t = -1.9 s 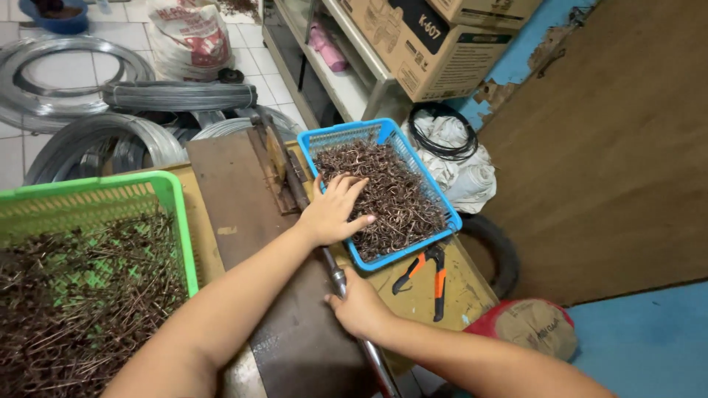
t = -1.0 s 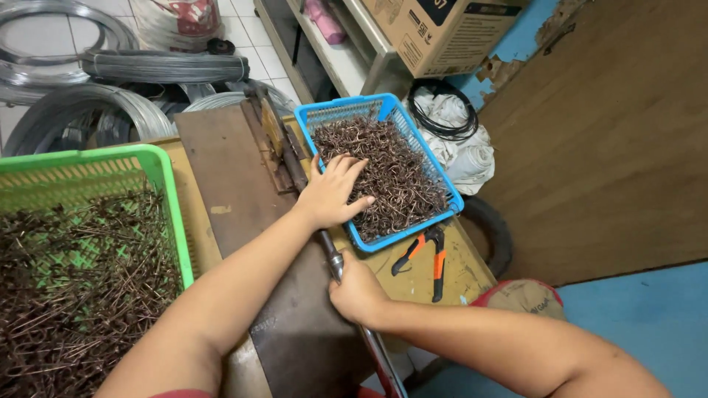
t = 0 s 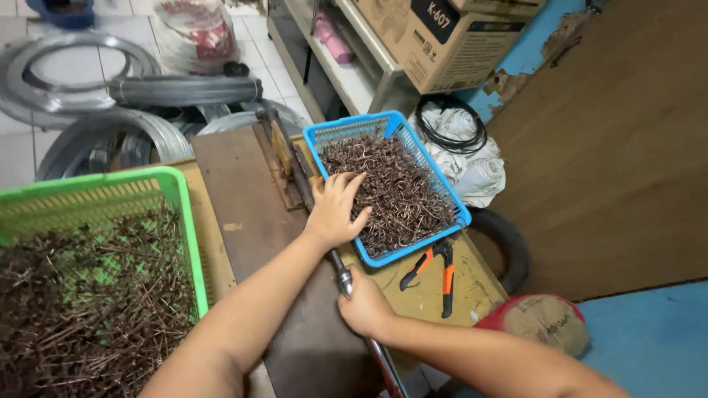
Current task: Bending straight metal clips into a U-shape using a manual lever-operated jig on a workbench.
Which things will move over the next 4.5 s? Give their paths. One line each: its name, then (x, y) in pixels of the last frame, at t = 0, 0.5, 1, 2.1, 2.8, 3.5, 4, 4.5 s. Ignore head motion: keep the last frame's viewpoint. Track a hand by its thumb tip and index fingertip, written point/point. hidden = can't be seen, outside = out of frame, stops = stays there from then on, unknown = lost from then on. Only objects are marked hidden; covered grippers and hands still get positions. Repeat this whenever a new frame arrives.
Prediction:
steel jig lever with chrome handle: (334, 259) (331, 252) (331, 253) (340, 236) (331, 252) stops
copper-colored wire clip: (282, 179) (275, 170) (277, 174) (272, 200) (314, 137) hidden hidden hidden
copper-colored wire clip: hidden hidden hidden hidden hidden hidden (165, 288) (165, 304)
left hand: (370, 208)/(364, 174) (265, 170)/(268, 162) (269, 171)/(271, 171) (263, 198)/(267, 195) (253, 132)/(279, 120) (165, 287)/(131, 271) (150, 308)/(145, 301) (161, 307)/(150, 289)
right hand: (347, 296)/(346, 287) (334, 293)/(337, 274) (328, 296)/(345, 252) (336, 293)/(350, 234) (335, 290)/(337, 247) (338, 290)/(337, 246) stops

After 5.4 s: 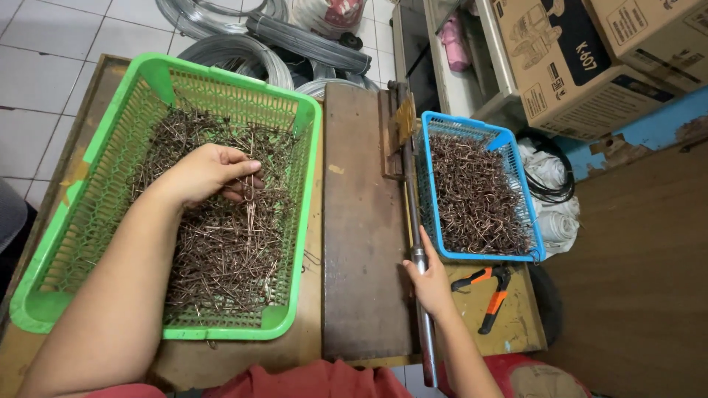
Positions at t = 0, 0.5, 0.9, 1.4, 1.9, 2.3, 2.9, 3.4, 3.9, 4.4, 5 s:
copper-colored wire clip: (250, 185) (250, 182) (249, 186) (261, 205) (248, 167) (239, 170) (257, 177) (261, 179) (266, 182) (271, 185) (256, 178)
left hand: (265, 166)/(263, 175) (259, 160)/(259, 169) (259, 163)/(257, 174) (261, 206)/(263, 187) (240, 177)/(258, 161) (231, 159)/(239, 123) (266, 162)/(257, 154) (257, 204)/(252, 198) (271, 199)/(267, 194) (274, 174)/(272, 164) (258, 166)/(256, 157)

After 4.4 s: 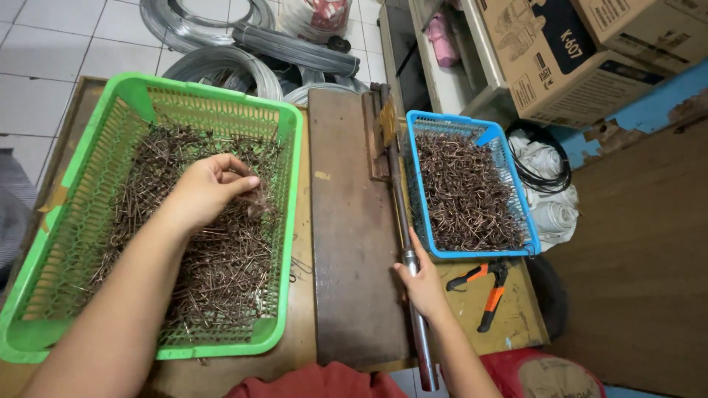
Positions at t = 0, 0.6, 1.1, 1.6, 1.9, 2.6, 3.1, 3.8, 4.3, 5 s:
steel jig lever with chrome handle: (404, 231) (403, 232) (402, 231) (404, 231) (404, 231) (404, 234) (403, 231) (405, 231) (407, 224) (404, 217)
copper-colored wire clip: (253, 196) (239, 189) (236, 183) hidden hidden hidden (222, 165) (304, 178) (347, 143) (363, 140)
left hand: (255, 185)/(253, 175) (240, 178)/(238, 169) (232, 173)/(230, 164) (241, 195)/(238, 195) (246, 227)/(241, 203) (229, 216)/(229, 214) (218, 170)/(219, 161) (301, 172)/(301, 160) (339, 138)/(327, 136) (362, 134)/(352, 134)
right hand: (398, 266)/(410, 230) (397, 267)/(409, 229) (398, 266)/(410, 229) (397, 267)/(409, 229) (398, 266)/(410, 228) (397, 267)/(409, 229) (397, 267)/(410, 226) (387, 266)/(408, 224) (389, 270)/(409, 216) (398, 262)/(411, 215)

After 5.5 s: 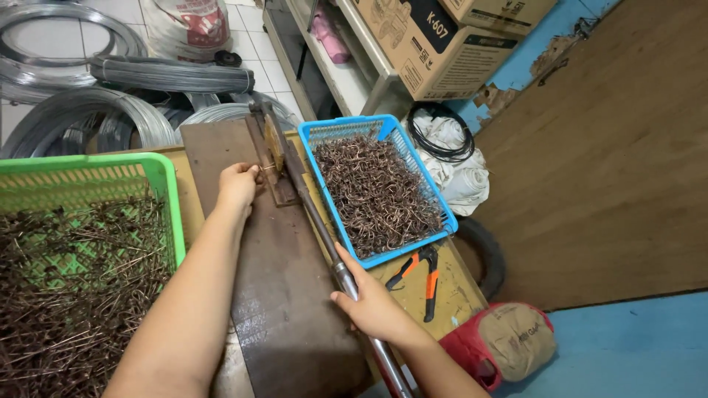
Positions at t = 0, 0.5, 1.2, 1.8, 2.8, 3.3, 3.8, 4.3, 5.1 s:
steel jig lever with chrome handle: (329, 242) (327, 239) (324, 246) (325, 243) (323, 251) (325, 249) (323, 250) (323, 251) (335, 226)
left hand: (255, 166)/(259, 168) (264, 165)/(258, 164) (270, 163)/(268, 162) (375, 249)/(381, 197) (370, 239)/(381, 203) (371, 238)/(380, 199) (295, 181)/(282, 167) (267, 159)/(255, 138) (266, 172)/(267, 168)
right hand: (334, 295)/(336, 242) (335, 293)/(333, 239) (326, 296)/(330, 243) (328, 293)/(336, 257) (322, 279)/(323, 272) (323, 280)/(325, 276) (315, 280)/(328, 288) (317, 291)/(338, 241) (330, 261)/(348, 194)

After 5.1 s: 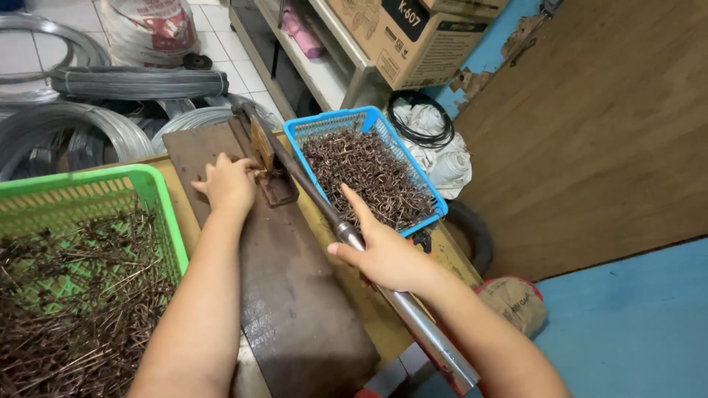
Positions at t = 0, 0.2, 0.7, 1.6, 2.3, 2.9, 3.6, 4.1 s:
steel jig lever with chrome handle: (333, 217) (333, 223) (326, 248) stops
copper-colored wire clip: (262, 174) (265, 176) (240, 206) hidden hidden hidden hidden hidden
copper-colored wire clip: hidden hidden hidden hidden (145, 300) (115, 289) (119, 285) (128, 273)
left hand: (254, 172)/(255, 168) (252, 178)/(254, 172) (204, 203)/(211, 199) (147, 206)/(116, 180) (135, 295)/(137, 289) (121, 279)/(113, 254) (127, 278)/(128, 250) (125, 260)/(133, 250)
right hand: (332, 251)/(342, 185) (332, 270)/(343, 201) (328, 283)/(337, 238) (329, 279)/(331, 238) stops

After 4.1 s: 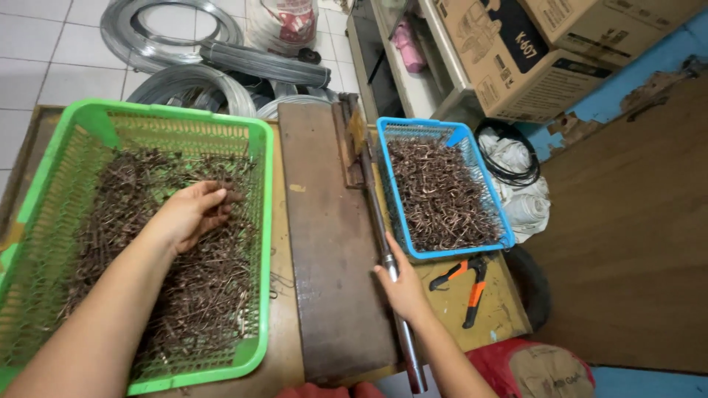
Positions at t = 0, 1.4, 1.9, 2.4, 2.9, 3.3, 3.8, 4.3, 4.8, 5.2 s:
copper-colored wire clip: (230, 197) (349, 145) (346, 150) (355, 150) stops
left hand: (225, 191)/(231, 186) (344, 149)/(341, 136) (341, 151)/(342, 155) (350, 138)/(333, 122) (437, 219)/(440, 176) (436, 223)/(439, 181) (436, 221)/(440, 182) (432, 220)/(439, 183) (430, 221)/(437, 181) (426, 211)/(426, 177)
right hand: (378, 266)/(387, 227) (379, 267)/(389, 222) (379, 266)/(391, 223) (380, 267)/(393, 228) (373, 267)/(390, 236) (365, 262)/(381, 266) (371, 261)/(380, 274) stops

